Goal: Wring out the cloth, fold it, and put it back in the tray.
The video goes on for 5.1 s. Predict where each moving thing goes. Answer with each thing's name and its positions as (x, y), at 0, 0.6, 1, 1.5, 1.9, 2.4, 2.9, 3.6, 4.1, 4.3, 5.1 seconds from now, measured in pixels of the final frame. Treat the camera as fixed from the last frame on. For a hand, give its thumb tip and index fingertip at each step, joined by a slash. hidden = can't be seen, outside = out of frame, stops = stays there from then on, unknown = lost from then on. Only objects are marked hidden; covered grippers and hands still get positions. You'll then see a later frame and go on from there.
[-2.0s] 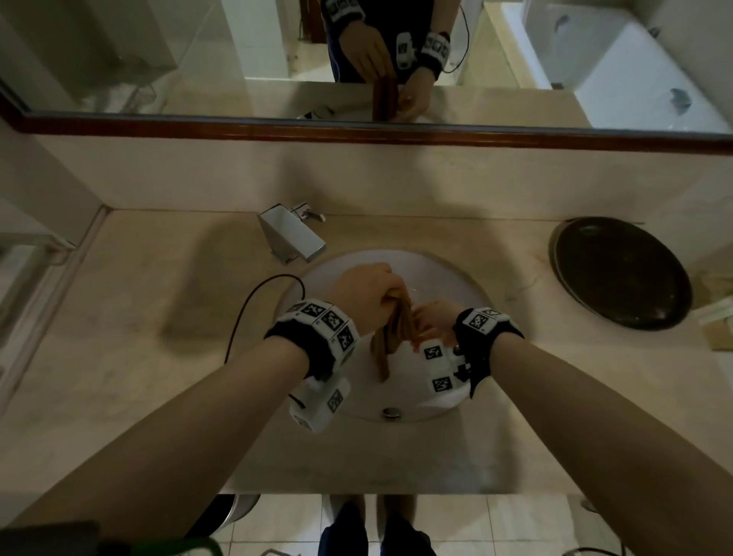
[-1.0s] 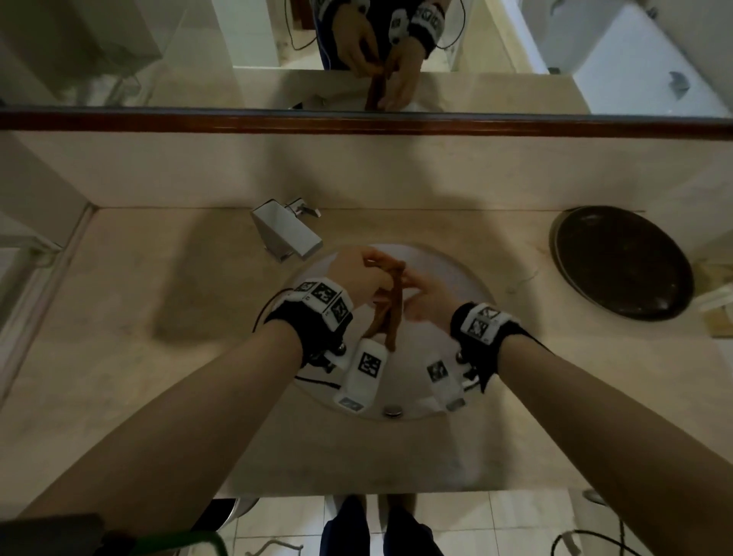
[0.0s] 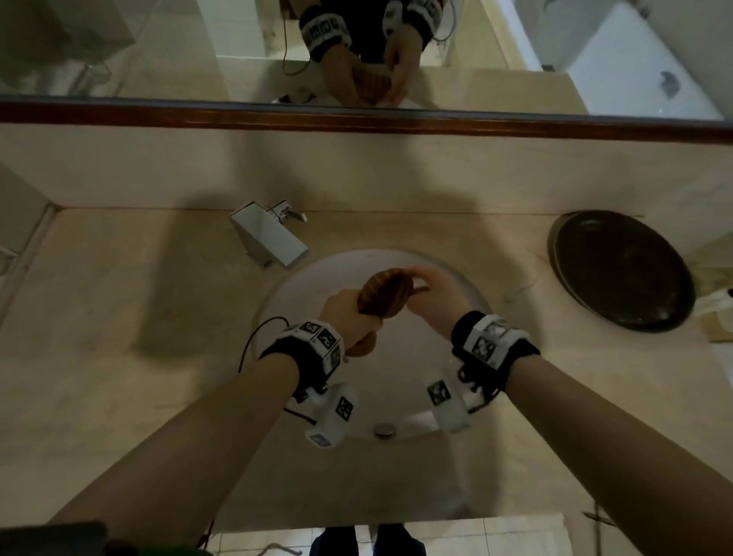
orange-brown striped cloth: (381, 298) (379, 328) (383, 328) (387, 334) (373, 333) (374, 344) (366, 340) (370, 341) (373, 342) (375, 337) (380, 319)
left hand: (379, 323)/(375, 321) (369, 331)/(361, 343) (372, 331)/(365, 345) (376, 325)/(356, 321) (369, 305)/(375, 317) (370, 329)/(376, 338) (391, 349)/(378, 341) (370, 331)/(363, 340) (395, 343)/(402, 347) (400, 354)/(387, 343) (370, 322)/(365, 321)
right hand: (408, 299)/(400, 277) (387, 329)/(391, 329) (391, 325)/(403, 337) (410, 314)/(404, 301) unknown

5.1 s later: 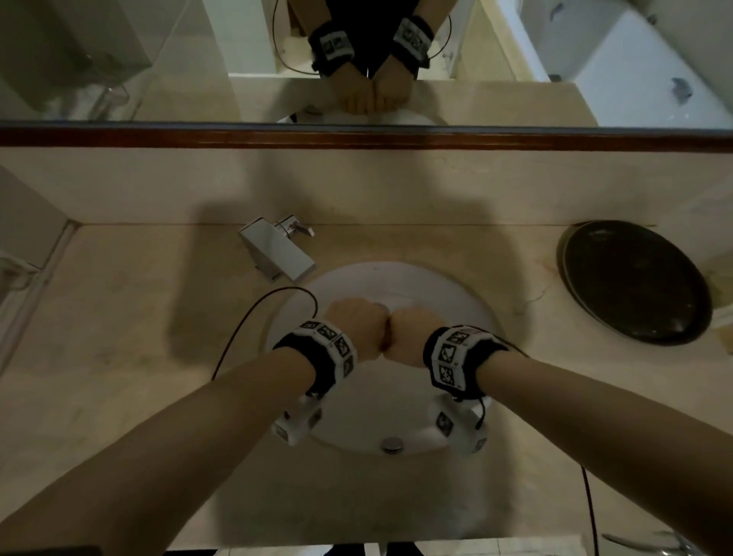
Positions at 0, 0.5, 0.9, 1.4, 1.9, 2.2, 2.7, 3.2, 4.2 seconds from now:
left hand: (376, 336)/(371, 335) (381, 330)/(395, 312) (408, 307)/(419, 340) (402, 348)/(390, 326) (402, 311)/(413, 341) (407, 326)/(410, 339) (399, 310)/(395, 339) (392, 291)/(452, 345) (383, 330)/(373, 336)
right hand: (390, 345)/(392, 339) (426, 325)/(394, 289) (426, 304)/(410, 297) (404, 333)/(408, 321) (410, 312)/(399, 291) (418, 321)/(399, 297) (407, 324)/(403, 326) (402, 310)/(381, 291) (385, 340)/(391, 362)

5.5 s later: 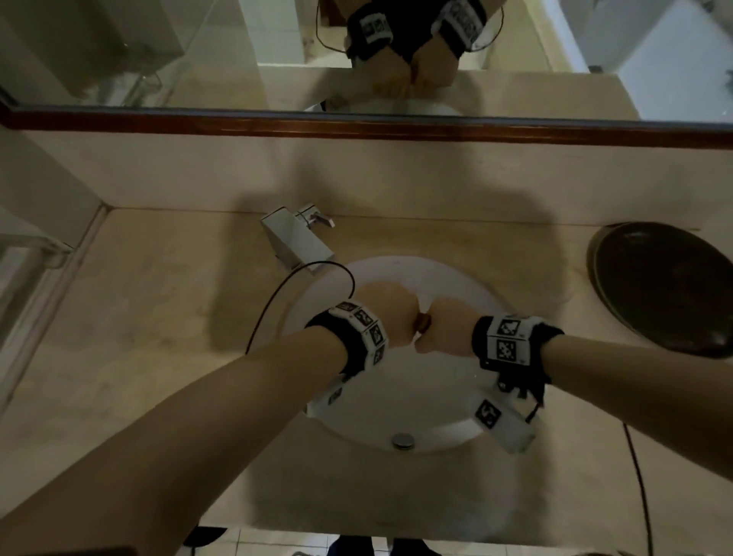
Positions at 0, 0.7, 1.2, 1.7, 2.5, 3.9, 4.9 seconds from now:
orange-brown striped cloth: (421, 322) (418, 333) (395, 352) (417, 312) (419, 329) (411, 317) (404, 321)
left hand: (407, 319)/(397, 330) (414, 356)/(396, 338) (421, 363)/(428, 358) (415, 327)/(404, 330) (404, 311)/(384, 317) stops
right hand: (419, 347)/(435, 347) (413, 340)/(425, 331) (426, 317)/(414, 305) (427, 307)/(440, 311) (396, 314)/(417, 340) (407, 350)/(417, 339) (393, 356)/(414, 337)

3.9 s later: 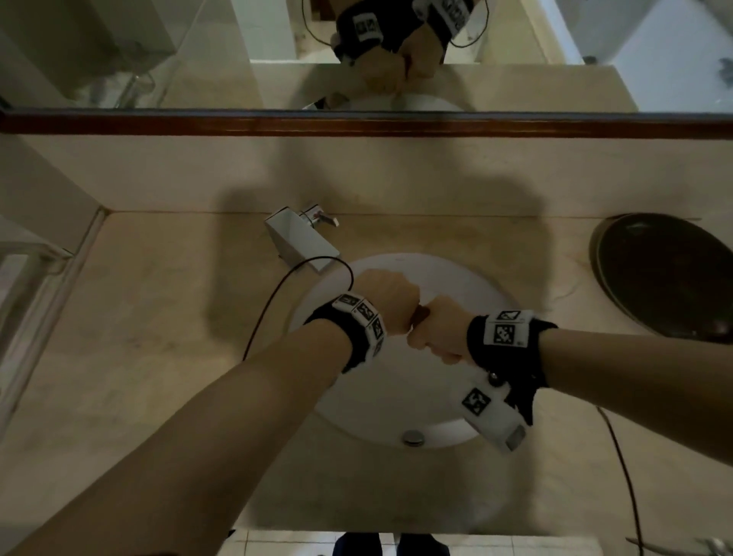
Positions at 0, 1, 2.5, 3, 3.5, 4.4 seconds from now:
orange-brown striped cloth: (419, 315) (413, 319) (439, 336) (421, 294) (424, 278) (466, 338)
left hand: (408, 309)/(393, 317) (410, 308)/(391, 318) (438, 335)/(428, 287) (317, 270)/(322, 286) (296, 200)/(308, 198) (354, 278)/(346, 280)
right hand: (416, 348)/(427, 336) (403, 355)/(424, 335) (437, 274)/(429, 292) (503, 246)/(493, 270) (555, 205)/(534, 216) (584, 281)/(572, 304)

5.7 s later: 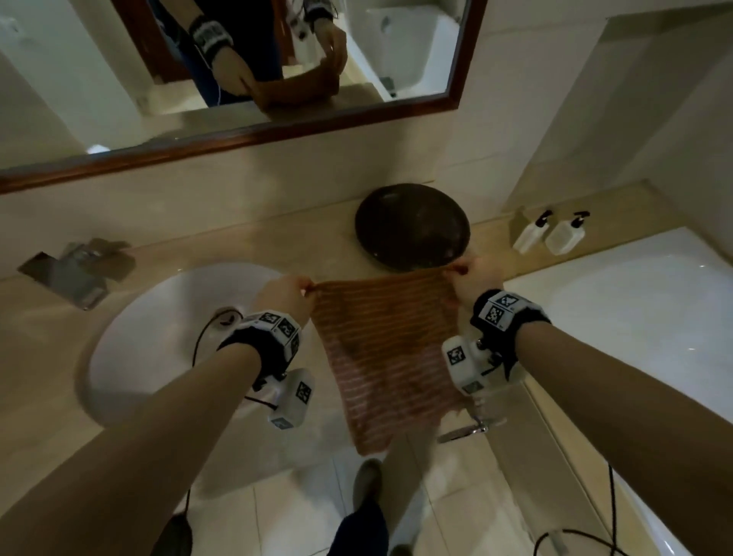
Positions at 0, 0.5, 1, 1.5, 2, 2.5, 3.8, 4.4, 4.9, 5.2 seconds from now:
orange-brown striped cloth: (389, 350) (391, 324) (400, 356) (401, 361) (400, 364) (398, 363) (415, 355) (422, 368) (376, 355) (354, 345)
left hand: (316, 284)/(313, 296) (325, 265)/(330, 273) (345, 349)/(355, 345) (341, 375)/(354, 374) (343, 407)/(340, 395) (348, 328)/(336, 329) (417, 328)/(420, 316) (450, 323)/(454, 329) (386, 313)/(400, 317) (325, 320)/(338, 325)
right hand: (443, 273)/(441, 280) (435, 256)/(432, 257) (454, 349)/(447, 348) (465, 371)/(462, 369) (459, 390)/(462, 390) (447, 319)/(454, 321) (472, 353)/(476, 362) (453, 371)/(467, 362) (401, 375)/(408, 370) (337, 381)/(342, 367)

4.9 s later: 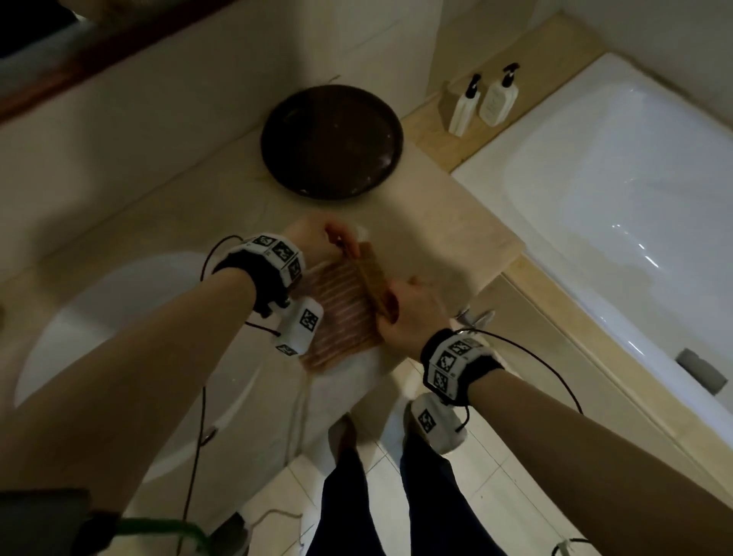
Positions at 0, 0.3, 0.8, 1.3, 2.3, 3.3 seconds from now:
orange-brown striped cloth: (346, 307) (318, 305) (318, 316) (334, 320) (346, 155) (335, 136)
left hand: (339, 257)/(357, 255) (274, 290)/(291, 289) (284, 272)/(283, 272) (330, 284)/(329, 264) (310, 147)/(290, 136) (301, 145)/(297, 151)
right hand: (380, 318)/(386, 310) (313, 350)/(313, 333) (345, 305)/(353, 312) (360, 334)/(370, 334) (363, 114)/(369, 116) (354, 98)/(352, 105)

